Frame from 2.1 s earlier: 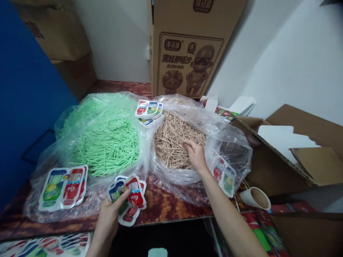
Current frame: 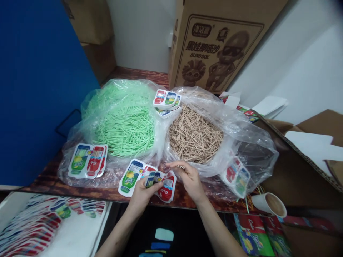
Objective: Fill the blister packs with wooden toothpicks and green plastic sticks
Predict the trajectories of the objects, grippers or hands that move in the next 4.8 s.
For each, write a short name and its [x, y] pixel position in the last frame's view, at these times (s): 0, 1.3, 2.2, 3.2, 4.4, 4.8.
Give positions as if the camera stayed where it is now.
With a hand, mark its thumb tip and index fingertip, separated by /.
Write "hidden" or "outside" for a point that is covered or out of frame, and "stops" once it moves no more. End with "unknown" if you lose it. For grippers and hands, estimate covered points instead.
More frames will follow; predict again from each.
green and red soda-print pack: [160, 184] [160, 174] [83, 161] [78, 162] stops
bunch of wooden toothpicks: [180, 167] [172, 165] hidden hidden hidden hidden
bunch of green plastic sticks: hidden hidden hidden hidden [152, 187] [169, 169]
left hand: [164, 184]/[162, 184] [159, 175]/[159, 175] [80, 154]/[74, 149] [94, 169]/[86, 162] [150, 163]/[156, 160] [134, 163]/[135, 159]
right hand: [175, 167]/[170, 167] [176, 168]/[171, 162] [145, 179]/[141, 182] [138, 142]/[136, 142] [143, 183]/[145, 185] [164, 170]/[162, 175]

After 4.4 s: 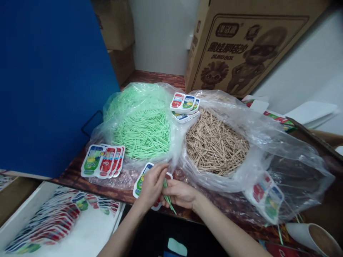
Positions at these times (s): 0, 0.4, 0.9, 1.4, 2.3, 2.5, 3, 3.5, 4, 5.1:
green and red soda-print pack: [152, 184] [155, 184] [154, 185] [150, 184] [149, 183] [149, 182] [154, 183] [167, 203] [179, 207] [184, 195]
bunch of green plastic sticks: [168, 196] [187, 178] [194, 182] [183, 186] [184, 188] [184, 188] [185, 188] [192, 184] [191, 172] hidden
left hand: [167, 170]/[173, 167] [150, 167]/[151, 164] [149, 173]/[145, 170] [143, 172]/[143, 173] [141, 173]/[139, 175] [141, 173]/[140, 175] [146, 173]/[147, 174] [162, 186]/[162, 190] [173, 186]/[173, 188] [174, 183]/[175, 181]
right hand: [160, 192]/[161, 193] [181, 179]/[179, 184] [190, 182]/[187, 185] [184, 189]/[184, 194] [181, 187]/[176, 188] [181, 188]/[176, 190] [181, 188]/[175, 189] [188, 184]/[181, 184] [192, 164]/[192, 166] [186, 187]/[179, 180]

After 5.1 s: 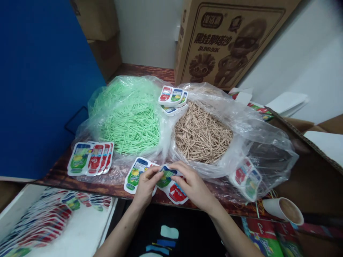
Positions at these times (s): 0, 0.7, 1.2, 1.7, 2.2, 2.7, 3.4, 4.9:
green and red soda-print pack: [171, 183] [171, 181] [173, 186] [171, 181] [168, 185] [169, 178] [170, 177] [158, 177]
left hand: [162, 173]/[163, 171] [162, 173]/[163, 171] [172, 186]/[169, 189] [174, 184]/[171, 178] [172, 180]/[168, 182] [172, 180]/[169, 176] [172, 175]/[170, 174] [163, 174]/[160, 174]
right hand: [173, 176]/[166, 170] [176, 174]/[170, 173] [178, 178]/[175, 173] [174, 172]/[180, 181] [174, 170]/[182, 179] [173, 172]/[180, 180] [174, 167]/[181, 177] [190, 146]/[194, 147]

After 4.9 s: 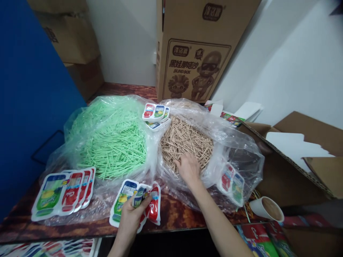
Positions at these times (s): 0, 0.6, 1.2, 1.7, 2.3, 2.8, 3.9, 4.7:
bunch of wooden toothpicks: hidden hidden hidden [187, 149] [188, 159] [175, 188] [176, 207] [173, 203]
right hand: [177, 160]/[181, 160] [184, 150]/[183, 155] [170, 152]/[170, 149] [179, 142]/[185, 147] [185, 152]/[187, 149] [172, 186]/[170, 188] [174, 198]/[171, 195] [169, 202]/[165, 205]

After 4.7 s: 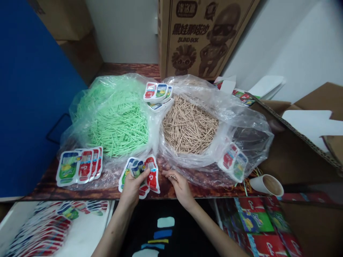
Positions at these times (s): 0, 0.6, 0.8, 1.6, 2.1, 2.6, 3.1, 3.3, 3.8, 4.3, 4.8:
green and red soda-print pack: [145, 173] [146, 172] [146, 172] [158, 177] [158, 181] [159, 175] [160, 173] [157, 175] [72, 168] [82, 163] [85, 163]
bunch of wooden toothpicks: [173, 176] [172, 176] [172, 175] [185, 155] [172, 160] [171, 160] hidden hidden hidden hidden hidden
left hand: [149, 169]/[147, 166] [151, 170]/[147, 165] [151, 169]/[148, 164] [161, 177]/[160, 176] [162, 179]/[160, 177] [159, 175]/[159, 174] [161, 172]/[162, 171] [159, 173]/[160, 172] [71, 166]/[69, 164] [74, 160]/[63, 159] [78, 159]/[68, 158]
right hand: [169, 175]/[165, 177] [169, 176]/[164, 176] [169, 175]/[165, 177] [185, 152]/[182, 154] [171, 153]/[170, 156] [172, 163]/[169, 150] [171, 167]/[168, 172] [166, 170]/[163, 175] [157, 170]/[153, 172] [144, 179]/[140, 184] [134, 140]/[131, 144]

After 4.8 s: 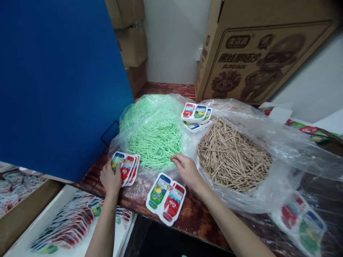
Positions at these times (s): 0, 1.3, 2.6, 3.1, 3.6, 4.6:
bunch of green plastic sticks: hidden hidden [178, 130] [180, 134] [193, 151] [203, 204]
right hand: [173, 159]/[169, 162] [171, 150]/[176, 140] [177, 129]/[176, 129] [175, 136]/[177, 134] [187, 150]/[187, 150] [198, 203]/[193, 203]

